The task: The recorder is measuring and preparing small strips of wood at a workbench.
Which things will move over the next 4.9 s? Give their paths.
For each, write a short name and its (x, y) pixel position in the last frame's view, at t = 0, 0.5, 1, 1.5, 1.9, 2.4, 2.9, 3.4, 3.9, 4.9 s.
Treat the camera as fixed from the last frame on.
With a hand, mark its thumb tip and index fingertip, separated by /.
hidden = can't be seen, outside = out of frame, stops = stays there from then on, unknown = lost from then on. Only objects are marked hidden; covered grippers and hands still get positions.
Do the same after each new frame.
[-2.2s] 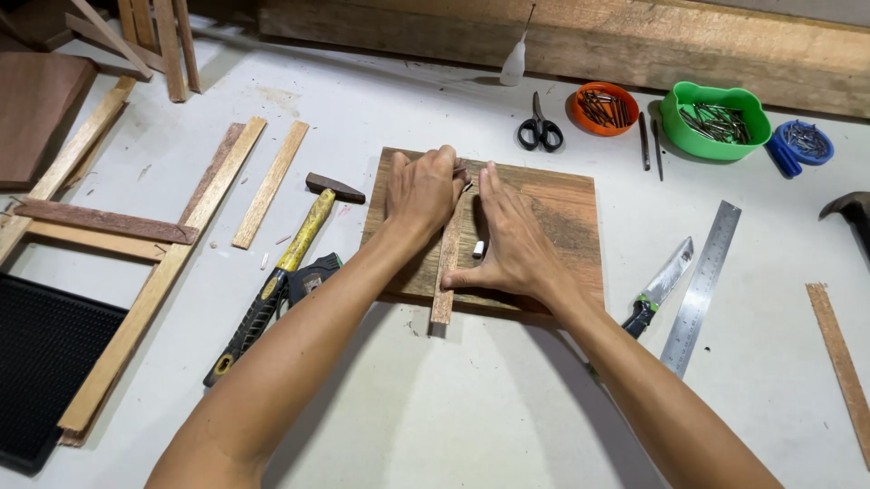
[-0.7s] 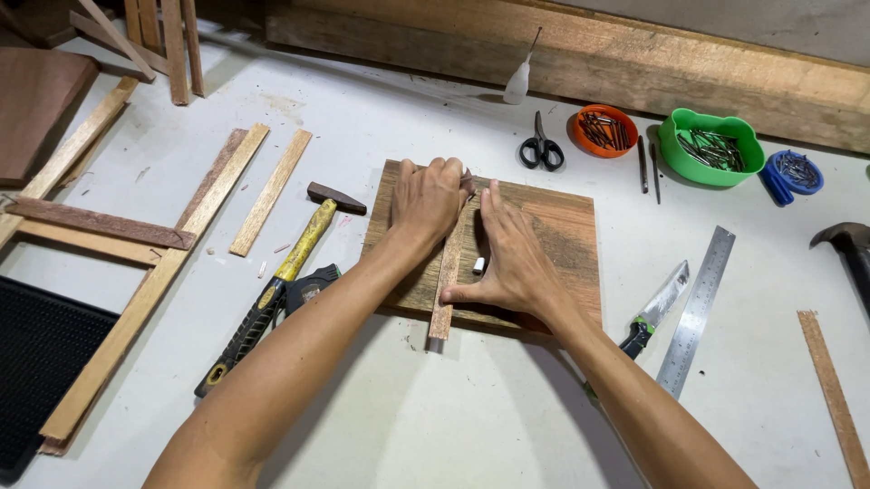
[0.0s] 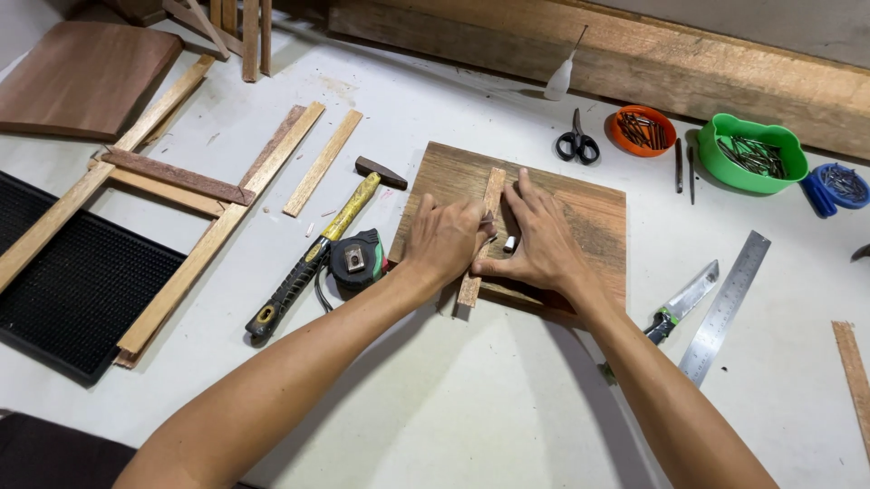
folded reddish sandpaper: (487, 225) (501, 158) (480, 244) (504, 185) (503, 179) (485, 239) (499, 157) (489, 224) (487, 221) (478, 250)
left hand: (492, 228)/(475, 230) (502, 162)/(489, 162) (492, 255)/(477, 251) (507, 191)/(496, 181) (501, 186)/(491, 187) (495, 244)/(480, 242) (505, 161)/(491, 158) (498, 226)/(477, 227) (498, 225)/(480, 225) (488, 255)/(467, 256)
right hand: (477, 277)/(511, 184) (474, 274)/(521, 171) (481, 277)/(508, 193) (483, 280)/(530, 169) (480, 280)/(526, 170) (482, 284)/(516, 189) (480, 283)/(515, 185) (485, 281)/(504, 193) (482, 285)/(505, 193) (493, 252)/(506, 195)

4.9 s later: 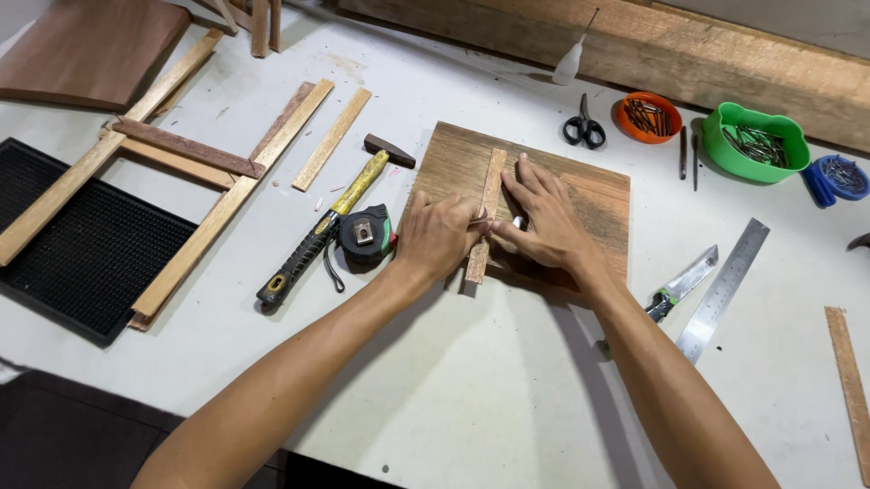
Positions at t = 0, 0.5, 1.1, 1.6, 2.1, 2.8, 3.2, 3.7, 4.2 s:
folded reddish sandpaper: (480, 223) (489, 196) (507, 138) (485, 231) (489, 225) (488, 271) (480, 272) (488, 285) (469, 248)
left hand: (489, 227)/(469, 228) (497, 200)/(480, 200) (510, 136)/(492, 140) (499, 238)/(477, 233) (503, 233)/(481, 226) (502, 279)/(480, 269) (492, 288)/(471, 271) (500, 295)/(481, 277) (483, 270)/(468, 256)
right hand: (494, 226)/(508, 171) (486, 239)/(508, 172) (480, 250)/(522, 160) (520, 216)/(506, 173) (521, 214)/(505, 176) (522, 213)/(510, 177) (490, 224)/(508, 180) stops

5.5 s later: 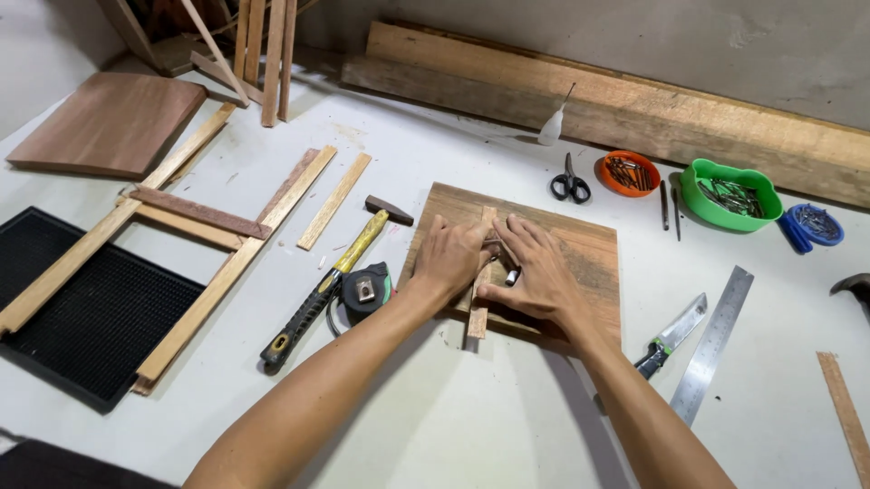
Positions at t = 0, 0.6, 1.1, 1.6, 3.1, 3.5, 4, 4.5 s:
folded reddish sandpaper: (488, 246) (485, 252) (494, 200) (482, 274) (653, 275) (628, 279) stops
left hand: (498, 248)/(485, 241) (492, 245)/(479, 244) (496, 197)/(483, 199) (492, 278)/(475, 279) (656, 290)/(657, 287) (644, 311)/(615, 308) (681, 352)/(672, 327) (733, 382)/(701, 370)
right hand: (477, 298)/(499, 221) (475, 315)/(506, 218) (476, 308)/(513, 212) (480, 313)/(504, 221) (661, 317)/(664, 292) (655, 309)/(646, 299) (708, 362)/(709, 325) (733, 366)/(724, 340)

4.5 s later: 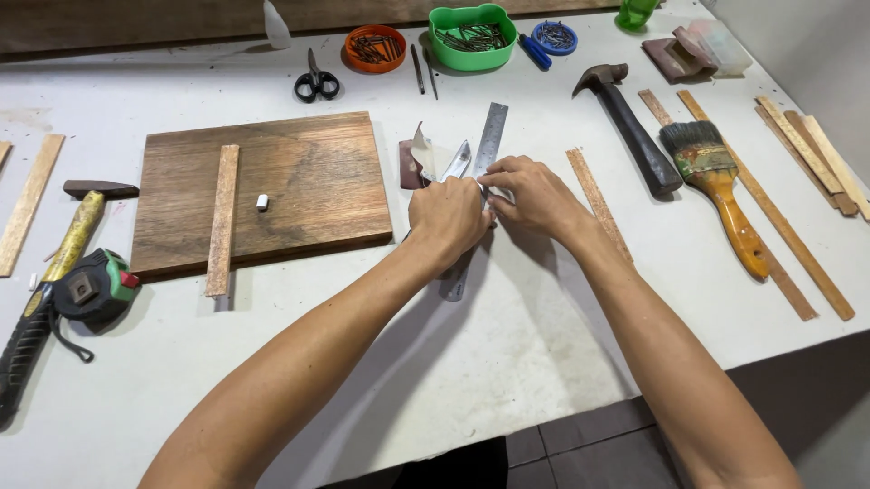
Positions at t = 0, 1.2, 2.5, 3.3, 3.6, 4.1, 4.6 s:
steel ruler: (477, 194) (490, 196) (511, 190) (503, 203) (519, 213) (488, 195) (269, 244)
left hand: (489, 218)/(464, 218) (487, 223)/(469, 212) (538, 183)/(520, 168) (538, 188)/(523, 176) (553, 181)/(543, 164) (530, 159)/(526, 139) (280, 192)/(294, 192)
right hand: (493, 202)/(482, 182) (502, 199)/(493, 183) (599, 119)/(596, 138) (570, 110)/(592, 145) (590, 104)/(601, 121) (563, 88)/(566, 66) (320, 115)/(329, 83)

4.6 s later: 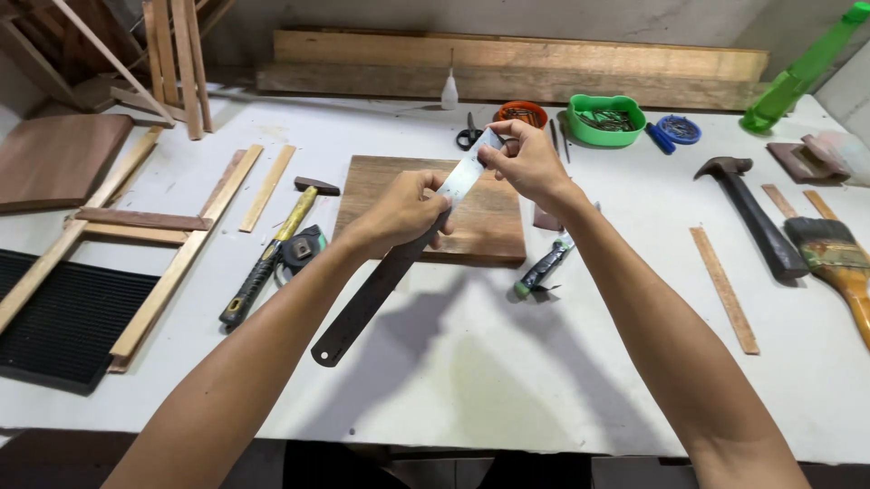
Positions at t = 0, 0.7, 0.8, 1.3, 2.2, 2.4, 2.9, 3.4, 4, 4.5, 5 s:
steel ruler: (415, 240) (364, 252) (361, 257) (348, 246) (349, 253) (349, 253) (349, 253) (352, 241) (353, 225) (333, 205) (354, 167)
short flat wood strip: (390, 219) (390, 219) (390, 219) (390, 219) (418, 188) (427, 187) (428, 192) (422, 195) (426, 199) (415, 196) (407, 193)
left hand: (449, 197)/(454, 200) (372, 212)/(368, 209) (372, 214)/(366, 208) (377, 202)/(358, 193) (402, 187)/(409, 189) (415, 184)/(422, 187) (414, 193)/(414, 192) (368, 232)/(344, 210) (331, 235)/(334, 242) (315, 212)/(319, 221) (338, 172)/(340, 169)
right hand: (480, 151)/(486, 131) (410, 215)/(410, 198) (398, 210)/(398, 194) (407, 193)/(398, 186) (438, 194)/(430, 178) (446, 196)/(441, 181) (453, 197)/(448, 186) (405, 201)/(399, 189) (398, 199)/(388, 196) (387, 195)/(379, 190) (467, 180)/(468, 177)

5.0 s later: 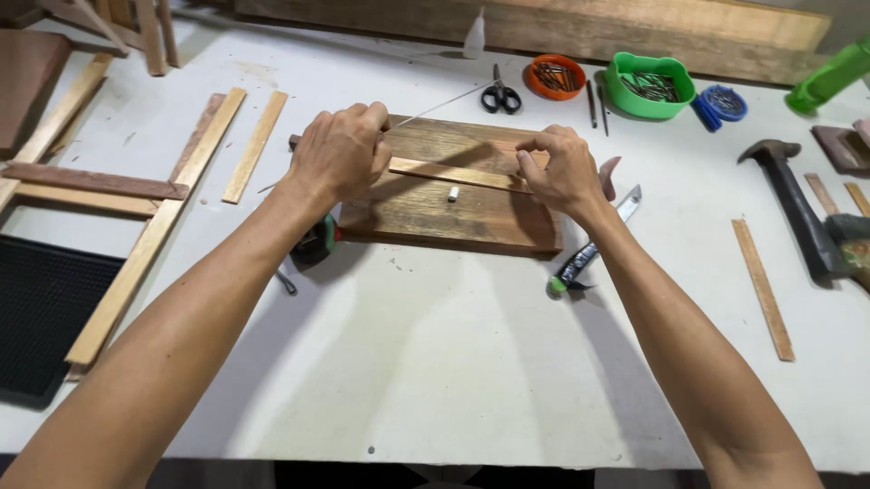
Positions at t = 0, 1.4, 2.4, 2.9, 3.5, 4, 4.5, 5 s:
steel ruler: (389, 130) (411, 169) (415, 164) (412, 159) (409, 158) stops
small white chalk piece: (453, 194) (453, 194) hidden hidden hidden hidden (474, 164) (462, 169)
left hand: (373, 138)/(375, 134) (408, 180)/(405, 156) (411, 174)/(413, 149) (406, 168)/(411, 148) (406, 167)/(409, 145) (399, 158)/(409, 147) stops
right hand: (523, 155)/(523, 152) (532, 176)/(534, 168) (458, 202)/(454, 192) (454, 195)/(457, 186) (454, 195)/(457, 189) (450, 195)/(456, 191) (476, 167)/(472, 156) (464, 167)/(464, 162)

